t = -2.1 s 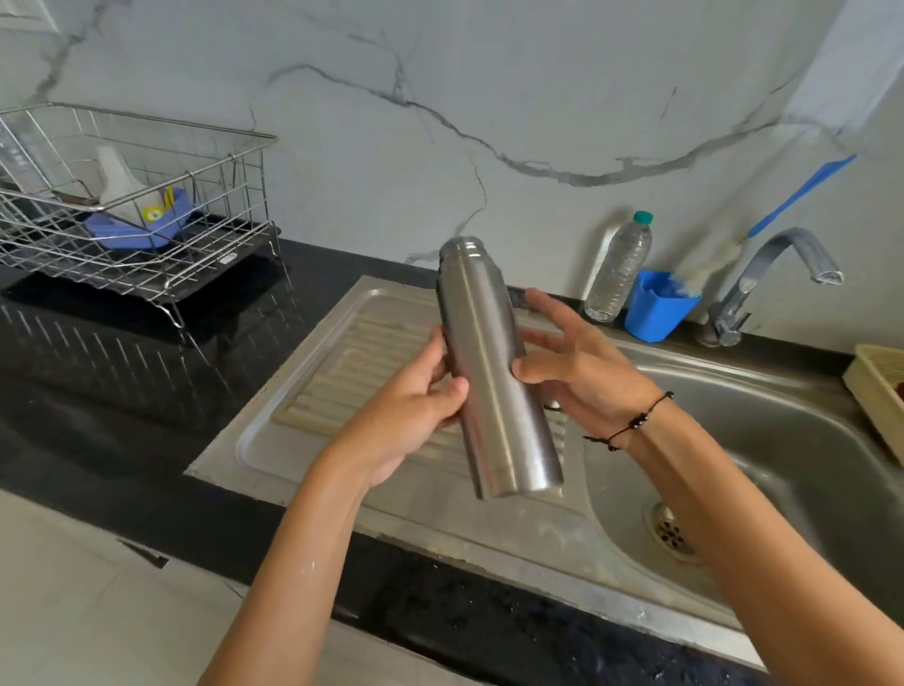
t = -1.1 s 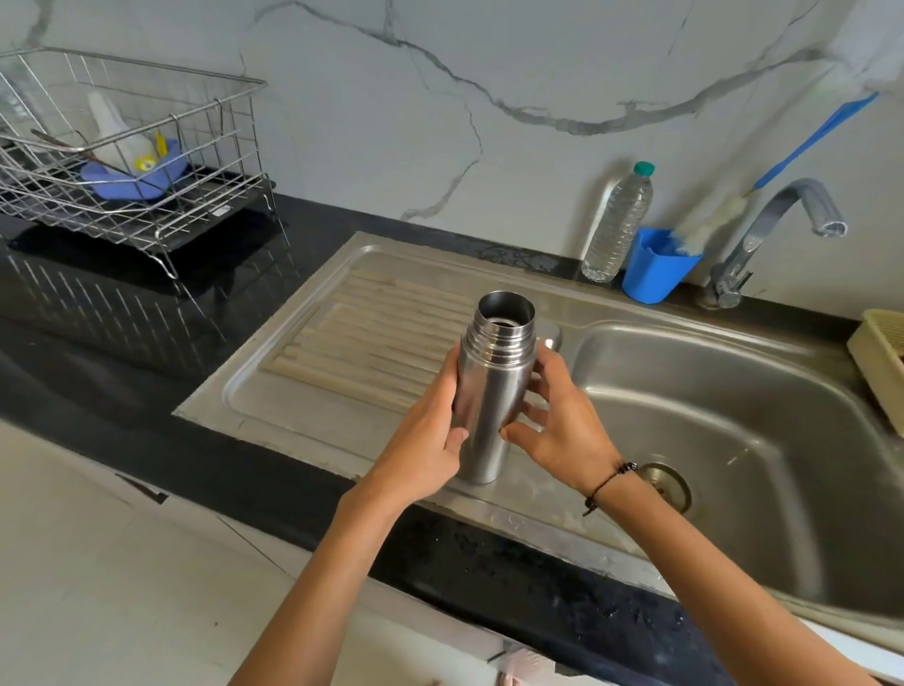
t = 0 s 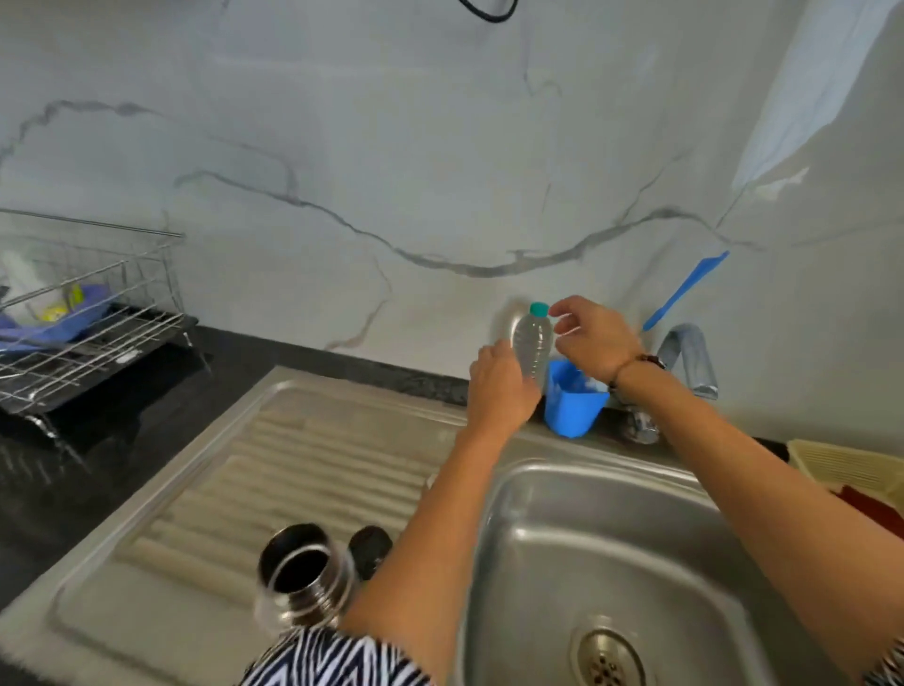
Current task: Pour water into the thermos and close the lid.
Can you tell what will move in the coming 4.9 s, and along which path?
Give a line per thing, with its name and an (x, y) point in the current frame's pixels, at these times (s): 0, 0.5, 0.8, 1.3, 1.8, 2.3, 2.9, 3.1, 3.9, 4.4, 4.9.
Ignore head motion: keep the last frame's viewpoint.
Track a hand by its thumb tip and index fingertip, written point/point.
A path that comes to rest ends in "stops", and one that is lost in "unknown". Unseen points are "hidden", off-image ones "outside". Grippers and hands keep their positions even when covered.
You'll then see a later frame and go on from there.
clear plastic water bottle: (530, 354) (524, 355) (519, 345) (495, 523) outside outside outside outside outside outside (448, 628)
teal bottle cap: (538, 308) (525, 308) (526, 290) (506, 470) outside outside outside outside outside outside outside
left hand: (527, 377)/(507, 349) (539, 369)/(516, 349) (540, 353)/(510, 331) (552, 557)/(470, 492) outside outside outside outside outside outside (265, 644)/(234, 567)
right hand: (566, 335)/(550, 310) (534, 311)/(534, 306) (525, 289)/(543, 301) (474, 471)/(514, 478) outside outside outside outside outside outside outside/(425, 622)

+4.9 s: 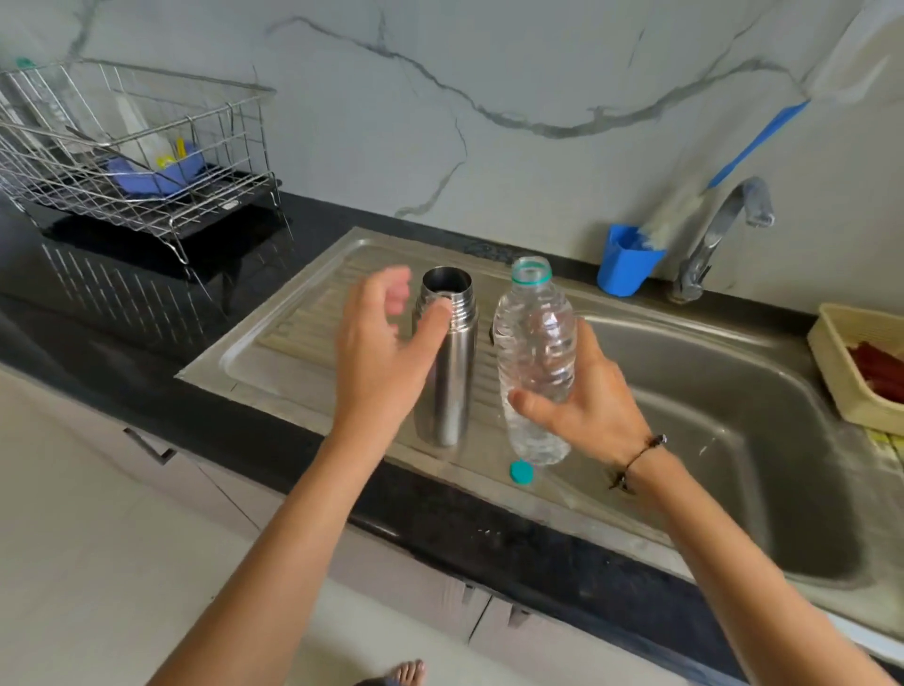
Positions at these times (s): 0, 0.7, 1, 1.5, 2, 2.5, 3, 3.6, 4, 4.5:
clear plastic water bottle: (535, 365) (536, 296) (547, 276) (578, 227) (578, 220) (573, 215) (573, 213) (573, 217) (579, 231) (550, 309)
left hand: (447, 303)/(416, 267) (478, 337)/(444, 287) stops
right hand: (500, 396)/(535, 328) (541, 322)/(542, 241) (563, 295)/(536, 217) (590, 220)/(523, 186) (580, 194)/(519, 178) (572, 190)/(514, 175) (569, 189)/(512, 174) (574, 194)/(515, 179) (607, 224)/(531, 189) (550, 331)/(557, 254)

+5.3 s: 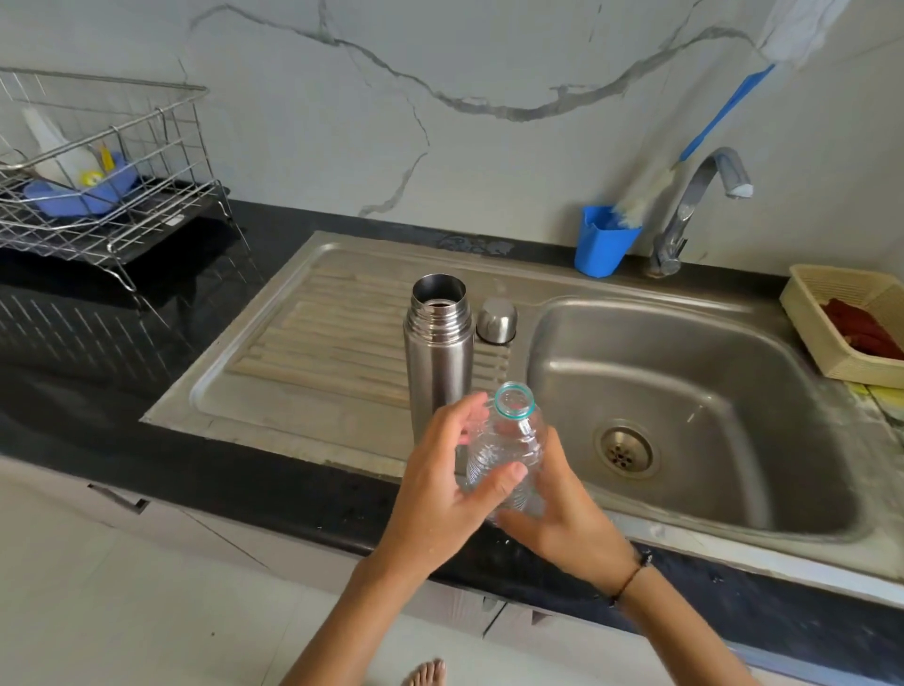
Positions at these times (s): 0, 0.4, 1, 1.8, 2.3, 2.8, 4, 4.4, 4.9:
clear plastic water bottle: (504, 453) (502, 459) (501, 459) (501, 461) (501, 462) (506, 463) (535, 193) (527, 198) (520, 201)
teal bottle cap: hidden hidden (521, 368) (504, 389) (507, 402) (515, 404) (541, 135) (528, 151) (529, 142)
left hand: (522, 462)/(494, 393) (515, 462)/(486, 397) (518, 462)/(491, 399) (517, 461)/(494, 392) (516, 463)/(486, 401) (522, 469)/(490, 412) (523, 192)/(528, 172) (516, 186)/(513, 174) (499, 160)/(489, 155)
right hand: (488, 504)/(497, 418) (513, 461)/(519, 450) (519, 391)/(503, 364) (459, 413)/(503, 393) (498, 417)/(495, 389) (505, 423)/(509, 402) (540, 205)/(546, 195) (534, 207)/(535, 199) (562, 172)/(553, 167)

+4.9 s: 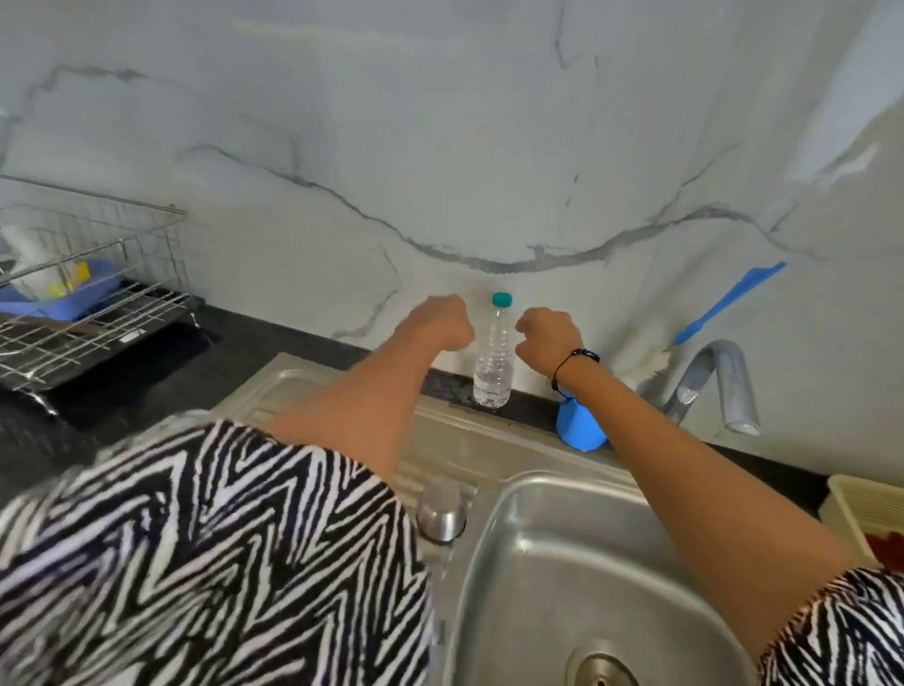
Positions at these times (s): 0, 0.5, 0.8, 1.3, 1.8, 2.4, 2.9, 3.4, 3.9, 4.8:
steel thermos body: (287, 653) (287, 653) (287, 653) (271, 684) (278, 678) (281, 677) (278, 679) outside stops
black thermos stopper: hidden hidden hidden (272, 499) (218, 598) (218, 607) (231, 603) (226, 615) (238, 610) (205, 631)
left hand: (451, 328)/(446, 316) (207, 522)/(262, 466) outside/(252, 535) (297, 665)/(280, 580) outside/(281, 587) (276, 685)/(303, 585) outside/(310, 589) outside/(289, 577) (270, 685)/(275, 582) outside/(264, 598)
right hand: (530, 342)/(523, 331) (386, 536)/(360, 490) (372, 582)/(375, 573) (308, 526)/(248, 448) (257, 607)/(183, 540) (147, 626)/(277, 562) (137, 657)/(254, 536) (119, 636)/(252, 516) (141, 623)/(267, 526) outside/(236, 541)

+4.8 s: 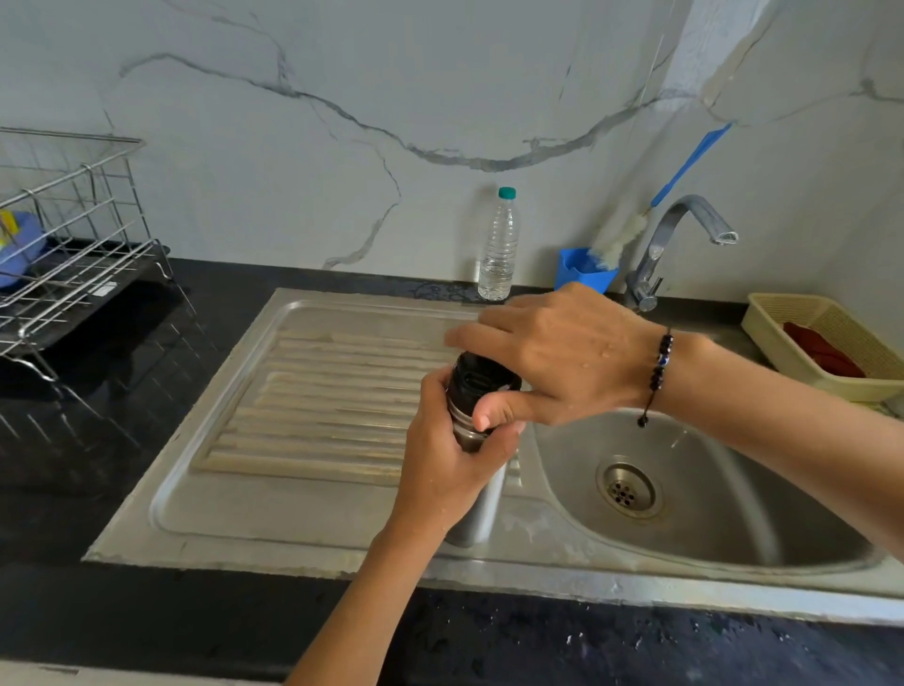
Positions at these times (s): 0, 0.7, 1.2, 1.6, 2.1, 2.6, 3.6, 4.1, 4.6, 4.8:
steel thermos cup lid: (513, 376) (513, 376) (513, 376) (510, 352) (504, 295) (495, 401) (483, 397) stops
left hand: (528, 424)/(482, 381) (533, 419)/(490, 387) (521, 424)/(476, 385) (518, 421)/(475, 382) (519, 422)/(472, 385) (520, 424)/(465, 366) (528, 437)/(452, 377) (526, 432)/(458, 373) (524, 434)/(459, 376) (526, 432)/(468, 379)
right hand: (477, 415)/(452, 343) (443, 362)/(493, 365) (452, 295)/(498, 330) (485, 383)/(480, 370) (507, 305)/(462, 259) (501, 390)/(417, 385) (453, 413)/(456, 360) (466, 412)/(427, 384) (467, 403)/(431, 382) (422, 396)/(445, 352)

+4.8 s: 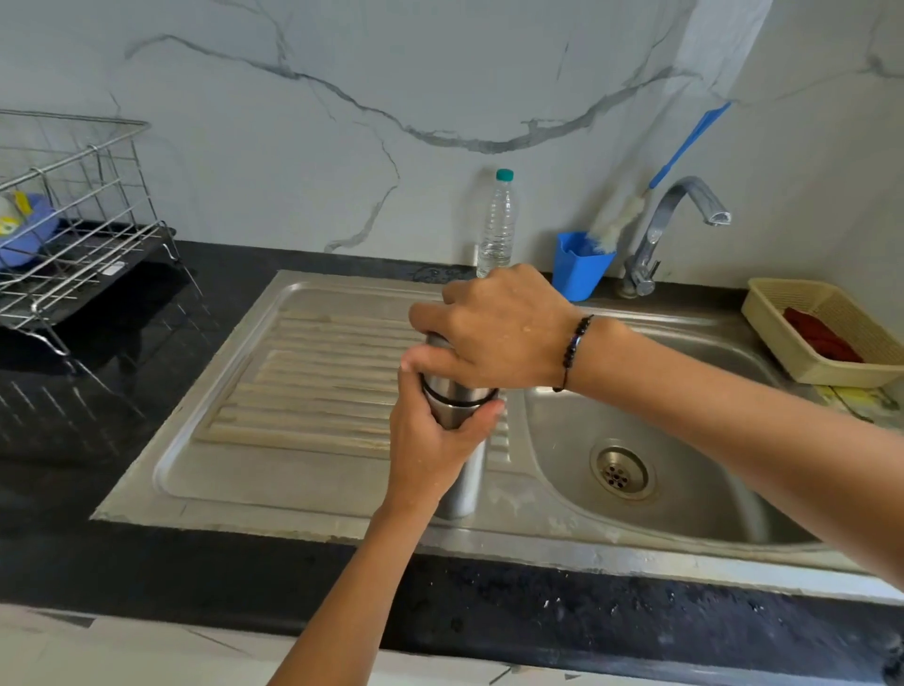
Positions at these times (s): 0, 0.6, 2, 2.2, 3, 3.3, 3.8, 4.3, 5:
steel thermos body: (458, 436) (458, 438) (458, 435) (459, 437) (460, 441) (460, 441) (453, 447) (465, 416) (456, 259)
steel thermos cup lid: (458, 368) (453, 367) (455, 369) (457, 366) (447, 368) (446, 367) (465, 363) (494, 337) (460, 195)
left hand: (503, 400)/(450, 350) (507, 402)/(453, 360) (507, 399)/(437, 339) (508, 404)/(442, 351) (510, 411)/(460, 370) (512, 403)/(460, 358) (466, 447)/(448, 373) (451, 423)/(456, 377) (442, 269)/(443, 243)
right hand: (398, 360)/(427, 324) (386, 346)/(469, 335) (435, 376)/(405, 345) (405, 376)/(464, 326) (412, 362)/(438, 348) (416, 345)/(445, 348) (519, 396)/(493, 369) (472, 449)/(467, 405) (457, 283)/(462, 248)

